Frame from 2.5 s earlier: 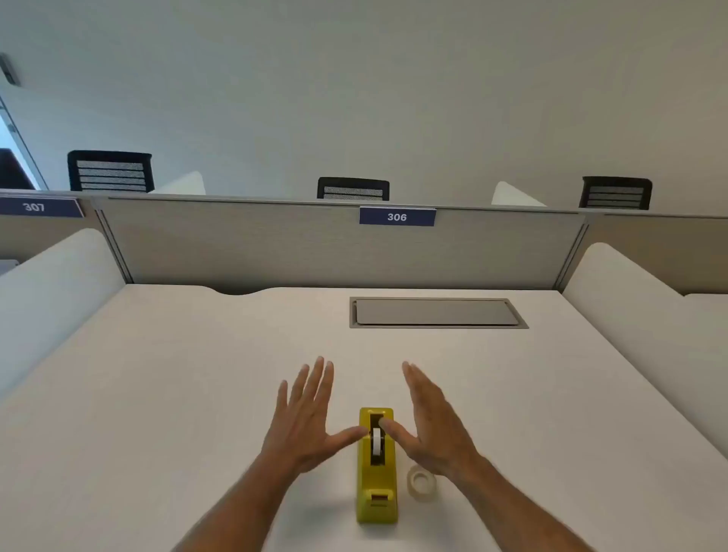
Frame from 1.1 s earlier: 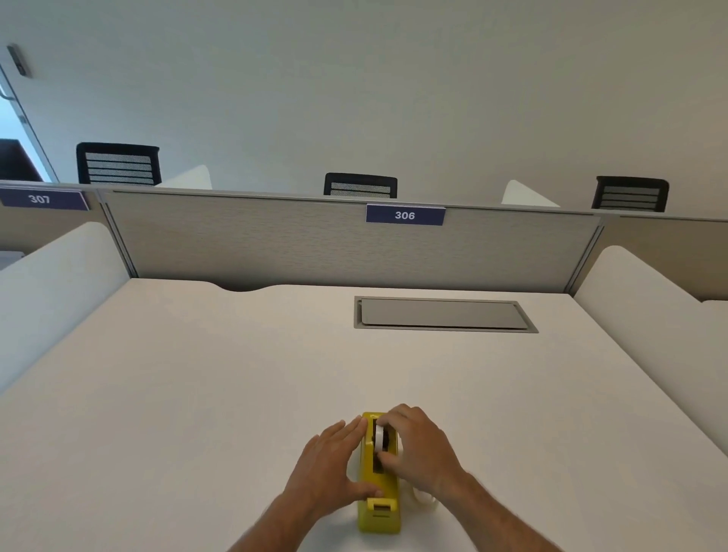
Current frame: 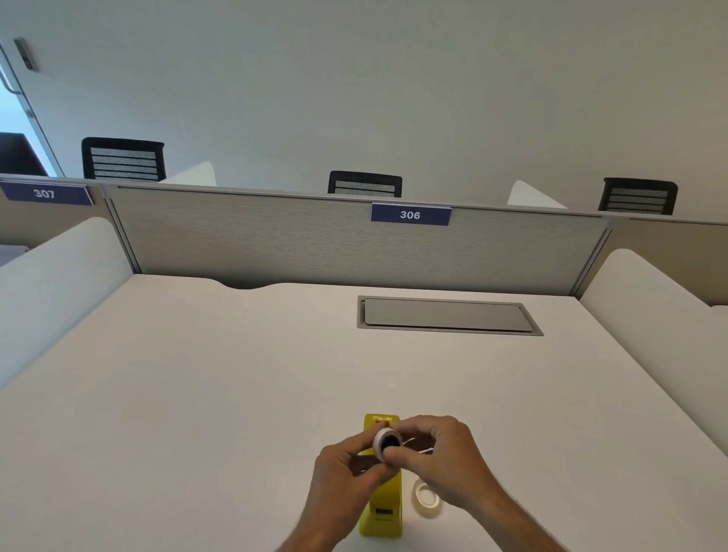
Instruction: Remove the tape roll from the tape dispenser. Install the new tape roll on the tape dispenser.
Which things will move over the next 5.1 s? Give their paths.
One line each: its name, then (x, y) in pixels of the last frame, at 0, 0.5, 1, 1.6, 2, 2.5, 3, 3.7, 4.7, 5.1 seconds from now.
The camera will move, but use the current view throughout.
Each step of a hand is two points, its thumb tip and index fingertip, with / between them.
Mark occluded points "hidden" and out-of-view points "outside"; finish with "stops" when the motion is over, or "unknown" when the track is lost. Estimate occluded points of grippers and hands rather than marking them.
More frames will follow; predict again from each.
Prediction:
white nearly empty tape roll: (387, 444) (394, 456) (402, 461) (436, 454) (428, 459) (419, 455) stops
black tape spindle: (389, 444) (394, 455) (386, 453) (383, 443) (383, 442) (381, 445) (382, 446) (389, 459) (392, 466) (389, 467)
cream full tape roll: (427, 497) (427, 497) (427, 497) (427, 497) (427, 497) (427, 497) (427, 488) (416, 472) (405, 469) (401, 469)
left hand: (393, 473)/(391, 430) (395, 480)/(403, 439) (392, 476)/(390, 438) (391, 464)/(384, 432) (390, 463)/(385, 430) (387, 466)/(382, 432) (388, 463)/(381, 430) (397, 476)/(394, 443) (391, 473)/(407, 446) (389, 475)/(406, 449)
right hand: (385, 457)/(385, 436) (393, 466)/(391, 449) (399, 457)/(396, 441) (439, 454)/(435, 448) (432, 453)/(430, 455) (422, 465)/(434, 458) (408, 496)/(422, 456) (412, 472)/(413, 459) (396, 492)/(398, 453) (393, 495)/(396, 454)

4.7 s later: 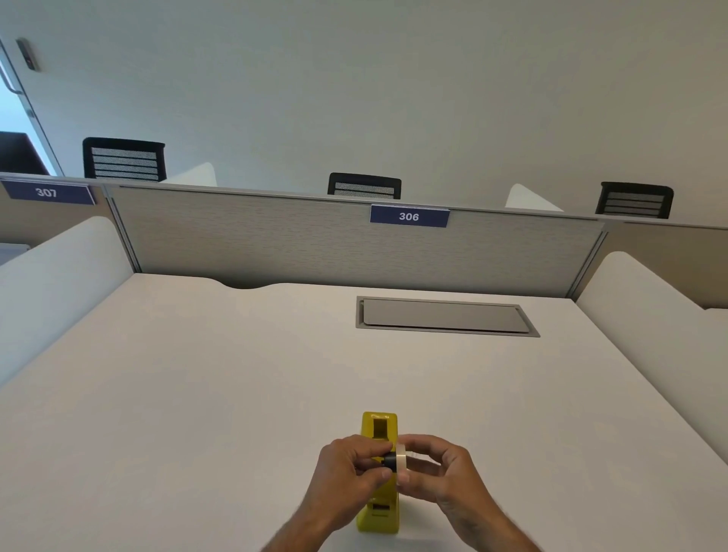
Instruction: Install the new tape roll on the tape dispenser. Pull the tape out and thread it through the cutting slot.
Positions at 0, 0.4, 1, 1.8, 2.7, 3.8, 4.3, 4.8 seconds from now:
black tape spindle: (389, 461) (387, 463) (385, 459) (377, 440) (379, 444) hidden hidden hidden
cream full tape roll: (402, 464) (398, 465) (392, 457) (380, 439) (382, 444) (381, 447) stops
left hand: (389, 469)/(404, 442) (386, 471)/(403, 445) (381, 466)/(406, 446) (379, 468)/(367, 416) (379, 464)/(374, 421) (386, 458)/(381, 419) stops
right hand: (393, 487)/(395, 450) (390, 490)/(393, 450) (385, 484)/(390, 444) (380, 460)/(377, 422) (377, 453)/(375, 420) (377, 449)/(373, 445) stops

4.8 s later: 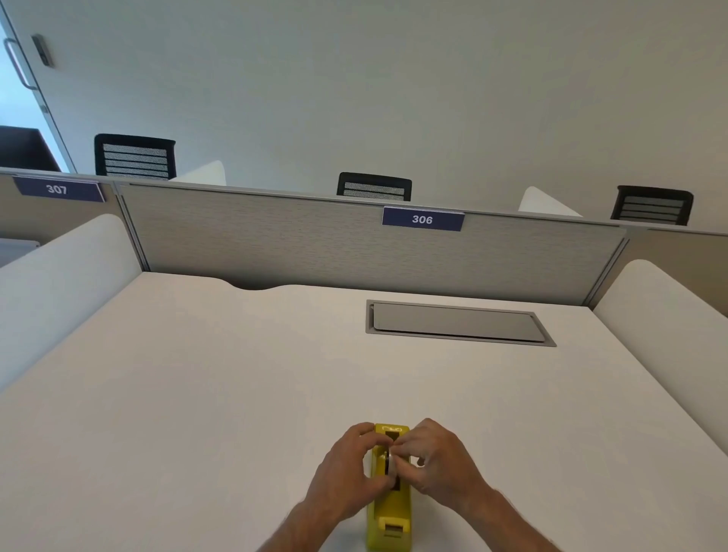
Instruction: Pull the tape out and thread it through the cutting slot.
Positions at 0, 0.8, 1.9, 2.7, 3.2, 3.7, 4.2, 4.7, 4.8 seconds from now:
right hand: (391, 459)/(390, 460) (390, 460)/(389, 458) (390, 459)/(386, 454) (388, 468)/(385, 458) (389, 473)/(386, 458) (391, 470)/(387, 458) (390, 457)/(387, 452) (389, 474)/(386, 453) (389, 471)/(387, 456)

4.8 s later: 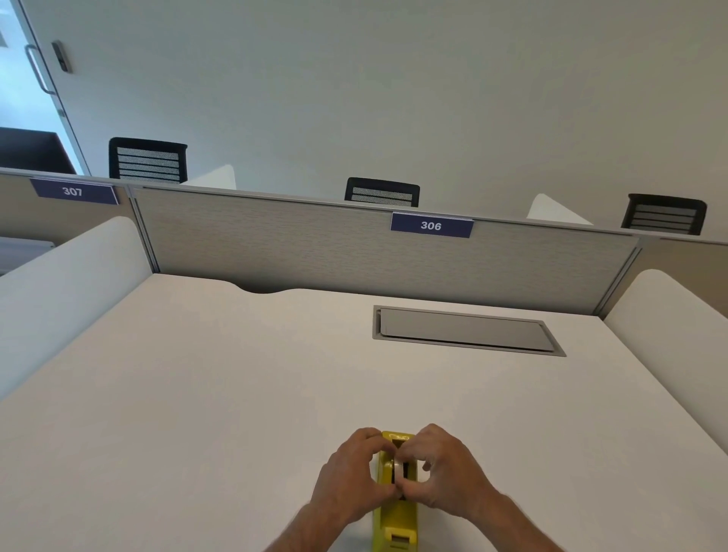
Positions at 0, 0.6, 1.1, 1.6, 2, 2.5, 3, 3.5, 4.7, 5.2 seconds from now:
right hand: (396, 480)/(393, 464) (398, 465)/(394, 461) (398, 471)/(395, 465) (398, 464)/(396, 459) (397, 473)/(394, 464) (399, 459)/(395, 459) (398, 475)/(391, 459) (399, 460)/(394, 462) (399, 471)/(393, 461) (400, 468)/(395, 459)

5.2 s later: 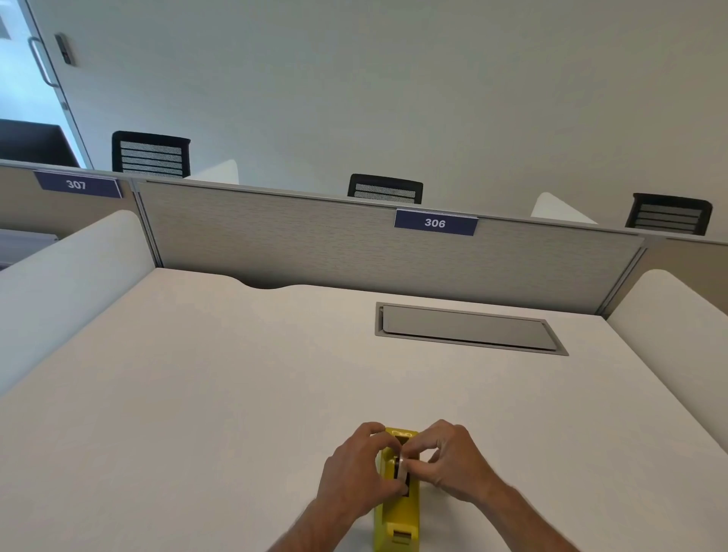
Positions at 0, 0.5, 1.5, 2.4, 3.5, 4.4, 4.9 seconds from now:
right hand: (402, 464)/(398, 455) (401, 467)/(396, 455) (401, 459)/(396, 454) (398, 480)/(393, 475) stops

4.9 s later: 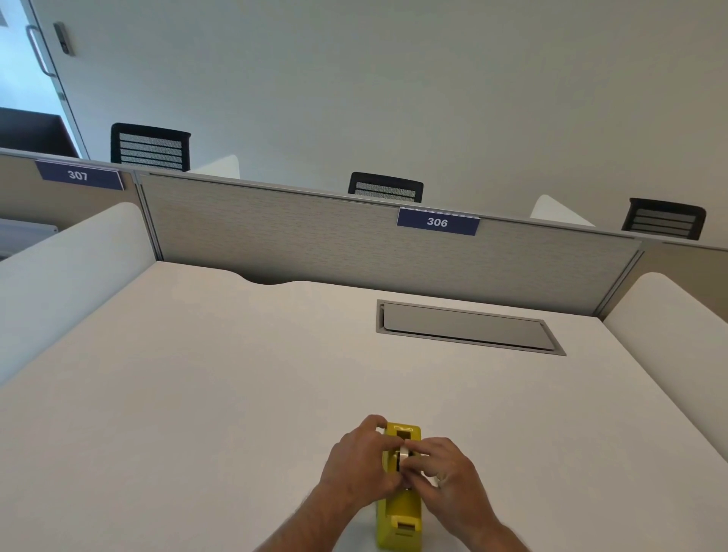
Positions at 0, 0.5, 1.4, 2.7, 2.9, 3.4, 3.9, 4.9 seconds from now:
right hand: (402, 476)/(397, 467) (403, 474)/(400, 463) (407, 472)/(403, 452) (401, 476)/(404, 475) (400, 471)/(401, 476) (399, 458)/(402, 474) (401, 470)/(409, 473) (403, 476)/(417, 481)

